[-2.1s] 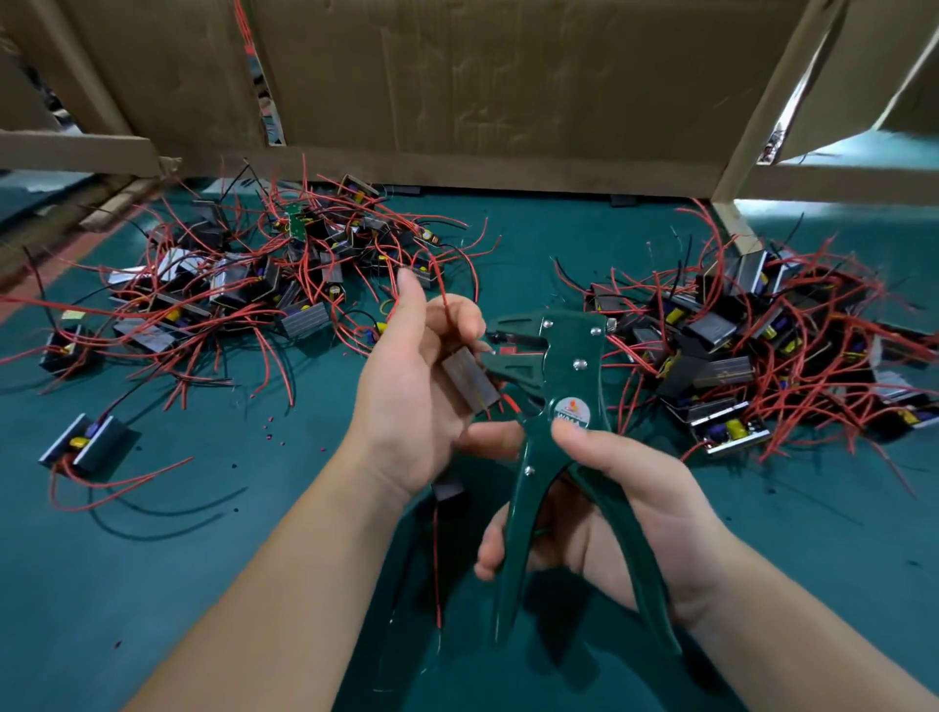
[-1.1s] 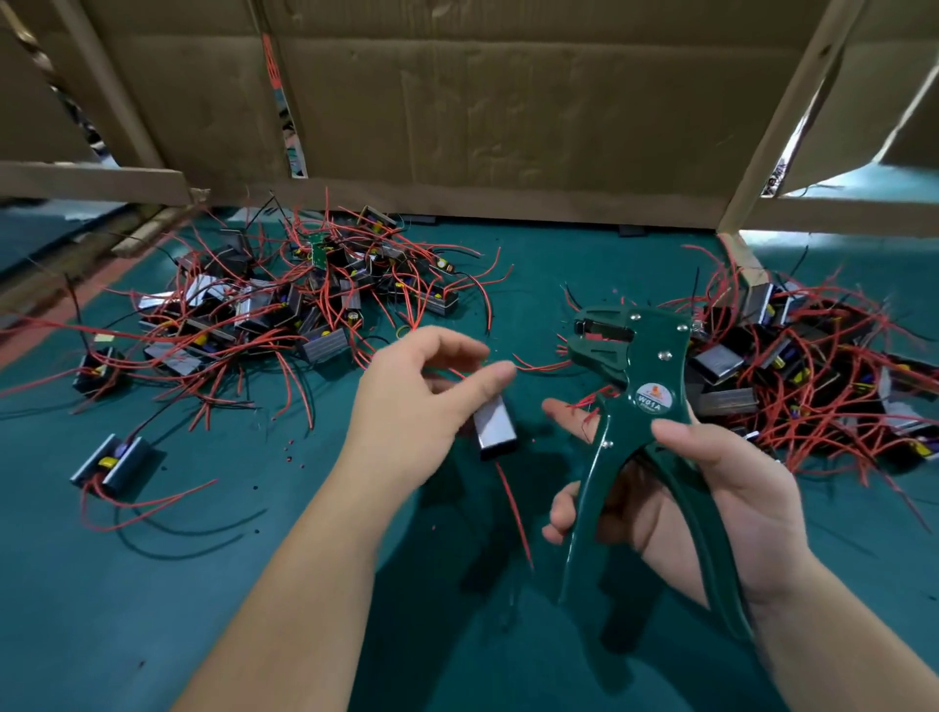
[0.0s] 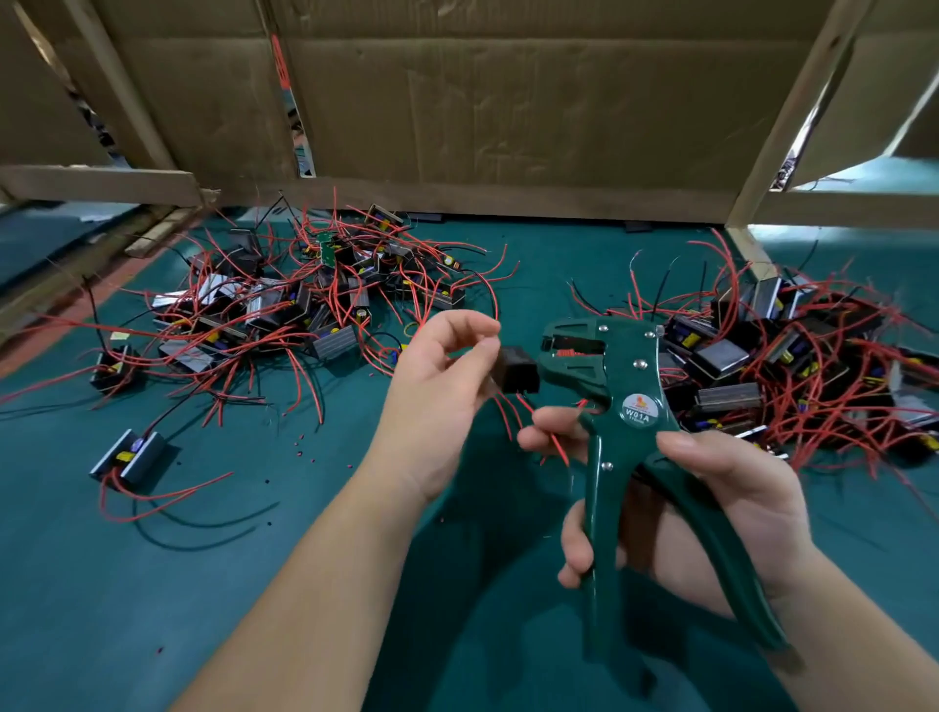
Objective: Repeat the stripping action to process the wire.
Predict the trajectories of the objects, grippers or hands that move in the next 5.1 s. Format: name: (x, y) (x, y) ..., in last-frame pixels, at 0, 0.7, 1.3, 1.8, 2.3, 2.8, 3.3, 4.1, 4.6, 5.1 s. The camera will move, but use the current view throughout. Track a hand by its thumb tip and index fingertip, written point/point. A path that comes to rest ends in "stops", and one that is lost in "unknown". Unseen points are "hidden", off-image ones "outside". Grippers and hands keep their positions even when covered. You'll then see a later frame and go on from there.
green wire stripper: (634, 415) (682, 392) (678, 392) (678, 394) (632, 412) (631, 426) (634, 432) (608, 435) (616, 448) (621, 443)
small metal module with red wires: (514, 371) (529, 414) (499, 402) (535, 421) (495, 396) (478, 388) (504, 415) (476, 380) (474, 384) (503, 409)
left hand: (492, 346)/(498, 331) (573, 389)/(588, 395) (564, 376)/(573, 373) (548, 356)/(548, 373) (514, 333)/(535, 332) (535, 350)/(544, 359) (537, 365)/(539, 387) (522, 358)/(512, 386) (521, 372)/(497, 390) (502, 340)/(520, 346)
right hand: (616, 431)/(512, 421) (670, 378)/(563, 382) (654, 378)/(552, 369) (653, 386)/(545, 376) (656, 452)/(533, 437) (612, 460)/(563, 480) (594, 416)/(580, 498) (598, 480)/(538, 478) (582, 475)/(551, 510) (584, 430)/(572, 511)

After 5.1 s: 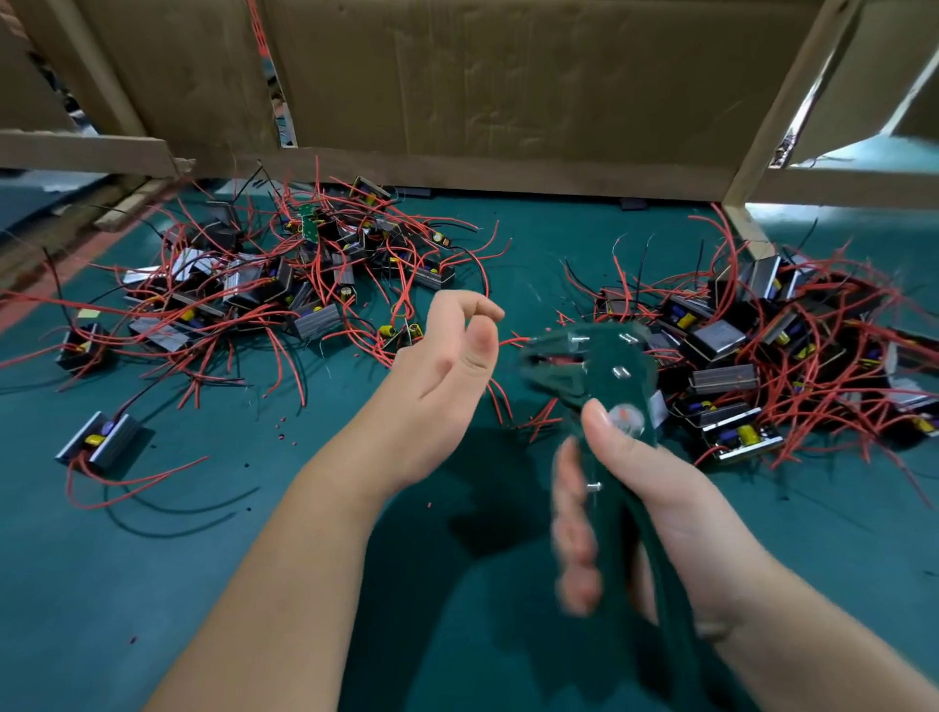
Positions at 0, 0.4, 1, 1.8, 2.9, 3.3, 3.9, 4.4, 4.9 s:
green wire stripper: (619, 426) (616, 404) (716, 360) (707, 366) (640, 381) (654, 376) (651, 382) (680, 377) (686, 371)
small metal module with red wires: (496, 389) (548, 399) hidden hidden hidden hidden hidden hidden hidden
small metal module with red wires: hidden hidden hidden (391, 285) (411, 375) (425, 404) (478, 436) (474, 463) (383, 506)
left hand: (494, 316)/(513, 324) (537, 328)/(568, 356) (350, 331)/(361, 265) (345, 258)/(340, 242) (427, 295)/(450, 295) (435, 301)/(453, 310) (522, 339)/(523, 354) (523, 340)/(523, 354) (502, 320)/(506, 333)
right hand: (581, 413)/(566, 496) (636, 384)/(523, 399) (663, 393)/(630, 351) (676, 393)/(605, 344) (639, 368)/(562, 406) (632, 369)/(558, 359) (603, 416)/(540, 381) (629, 408)/(555, 361) (645, 422)/(572, 375)

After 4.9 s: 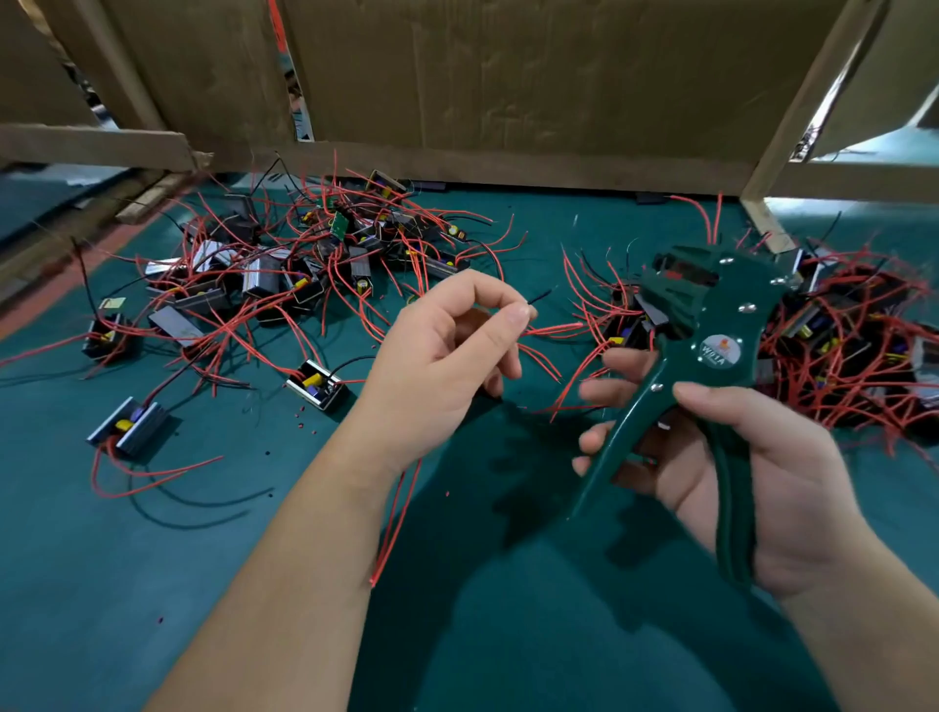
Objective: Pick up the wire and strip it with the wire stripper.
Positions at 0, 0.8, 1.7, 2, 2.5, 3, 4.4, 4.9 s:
green wire stripper: (710, 360) (639, 408) (636, 410) (635, 407) (639, 406) (640, 406) (634, 401) (653, 394)
small metal module with red wires: (403, 492) (401, 517) (419, 513) (421, 510) (426, 509) (424, 510) (434, 512) (423, 530)
left hand: (522, 309)/(527, 322) (530, 335)/(527, 347) (534, 330)/(527, 344) (531, 324)/(534, 333) (531, 315)/(532, 331) (532, 315)/(535, 334) (522, 303)/(502, 339) (540, 329)/(536, 351)
right hand: (669, 409)/(592, 364) (610, 447)/(563, 464) (669, 387)/(568, 479) (674, 374)/(546, 468) (655, 389)/(566, 477) (651, 396)/(565, 477) (636, 398)/(554, 466) (639, 366)/(592, 461)

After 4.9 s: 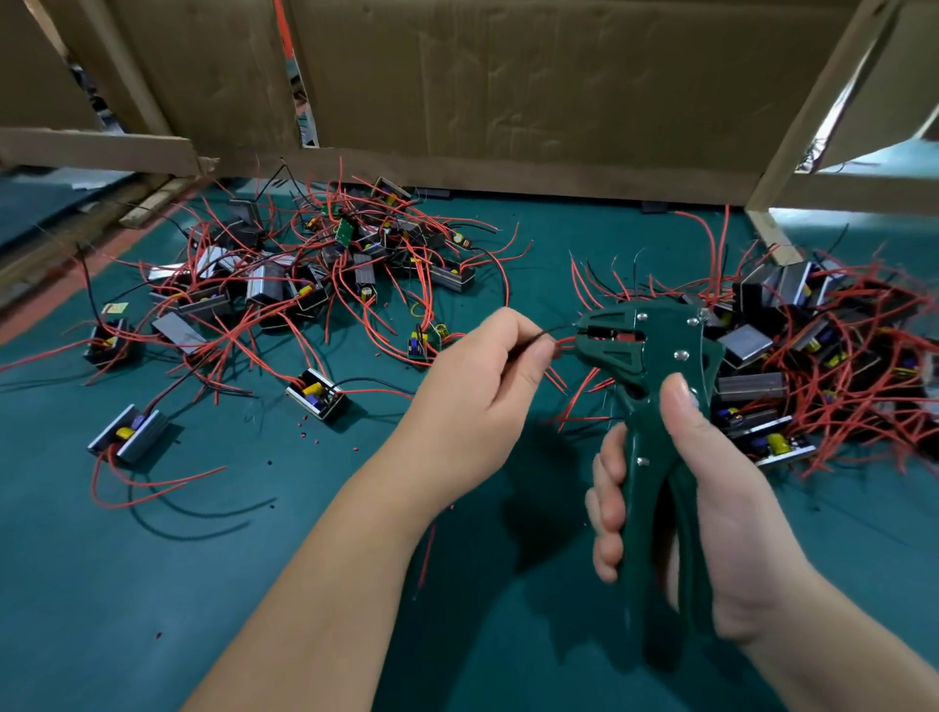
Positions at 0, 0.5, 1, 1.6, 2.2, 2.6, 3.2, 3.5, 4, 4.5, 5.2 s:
green wire stripper: (666, 411) (607, 430) (699, 375) (714, 374) (703, 369) (668, 339) (716, 338) (720, 339) (707, 349) (632, 407) (648, 414)
small metal module with red wires: (428, 546) (527, 411) hidden hidden hidden hidden hidden hidden hidden hidden hidden
small metal module with red wires: (315, 395) (315, 395) (315, 395) (315, 395) (315, 395) (315, 395) (344, 390) (358, 387) (442, 378) (472, 395) (467, 353)
left hand: (549, 341)/(544, 363) (506, 301)/(523, 321) (519, 313)/(503, 262) (567, 394)/(553, 308) (630, 454)/(547, 456) (598, 427)/(547, 439) (311, 360)/(359, 347) (381, 406)/(402, 393) (476, 382)/(489, 382) (523, 323)/(526, 325) (543, 331)/(547, 332)
right hand: (653, 383)/(603, 478) (627, 454)/(486, 450) (720, 419)/(623, 368) (734, 407)/(626, 358) (726, 367)/(632, 362) (666, 373)/(582, 356) (705, 362)/(636, 339) (752, 364)/(644, 358) (704, 397)/(622, 365) (622, 488)/(535, 445) (636, 422)/(571, 492)

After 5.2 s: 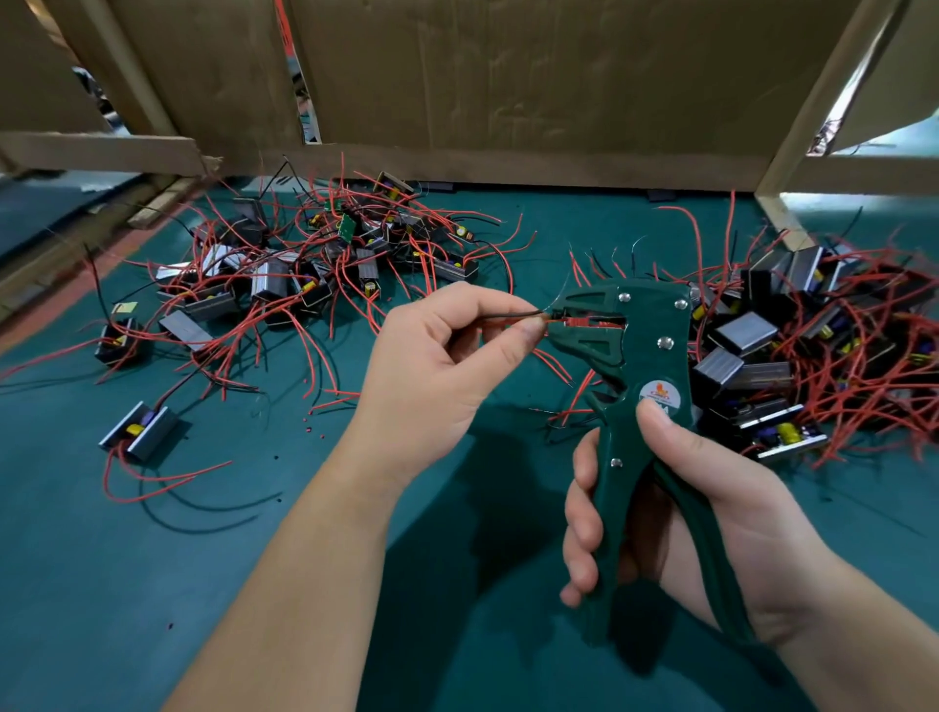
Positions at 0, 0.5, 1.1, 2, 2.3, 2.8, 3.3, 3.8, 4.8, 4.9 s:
green wire stripper: (648, 404) (657, 392) (648, 388) (634, 402) (642, 407) (660, 394) (604, 418) (768, 343) (736, 367) (742, 361)
small metal module with red wires: (462, 344) (517, 337) (528, 331) (475, 344) (477, 339) (531, 340) (526, 403) hidden hidden hidden
small dark module with red wires: hidden hidden hidden hidden hidden hidden hidden hidden (508, 276) (543, 282)
left hand: (542, 322)/(546, 322) (507, 306)/(517, 331) (519, 316)/(539, 322) (529, 319)/(531, 340) (530, 327)/(534, 343) (515, 328)/(527, 320) (515, 323)/(498, 287) (285, 335)/(272, 267) (557, 353)/(566, 288) (562, 348)/(565, 291)
right hand: (635, 412)/(572, 483) (646, 366)/(613, 477) (657, 375)/(571, 435) (642, 430)/(555, 467) (633, 439)/(574, 485) (646, 380)/(603, 465) (605, 495)/(505, 450) (707, 401)/(677, 346) (685, 394)/(560, 341) (702, 382)/(577, 323)

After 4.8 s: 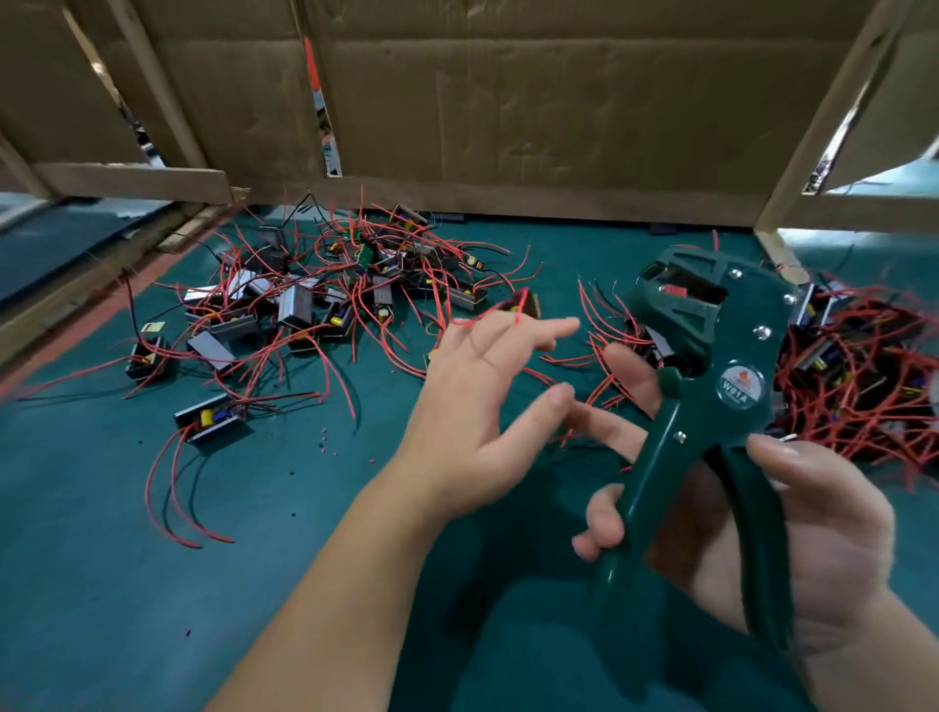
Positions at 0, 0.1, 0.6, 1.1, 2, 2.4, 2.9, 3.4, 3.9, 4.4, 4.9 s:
green wire stripper: (725, 396) (731, 390) (716, 389) (727, 384) (765, 370) (663, 410) (644, 410) (639, 425) (641, 424) (671, 403) (626, 432)
small dark module with red wires: (516, 307) (548, 312) (469, 307) (597, 362) (679, 427) (567, 484) (499, 443) (503, 362) (503, 360) (526, 351) (532, 358)
left hand: (562, 379)/(570, 318) (566, 375)/(569, 321) (501, 368)/(453, 280) (499, 325)/(563, 305) (511, 349)/(535, 358) (547, 370)/(564, 373) (526, 336)/(532, 347) (530, 341)/(536, 347) (536, 339)/(539, 337) (515, 338)/(529, 366) (527, 348)/(536, 367)
right hand: (678, 420)/(564, 368) (693, 410)/(580, 351) (742, 445)/(598, 350) (748, 428)/(599, 343) (709, 410)/(598, 381) (656, 506)/(552, 441) (650, 471)/(553, 442) (636, 426)/(566, 492) (636, 427)/(576, 499) (678, 424)/(597, 439) (618, 456)/(555, 495)

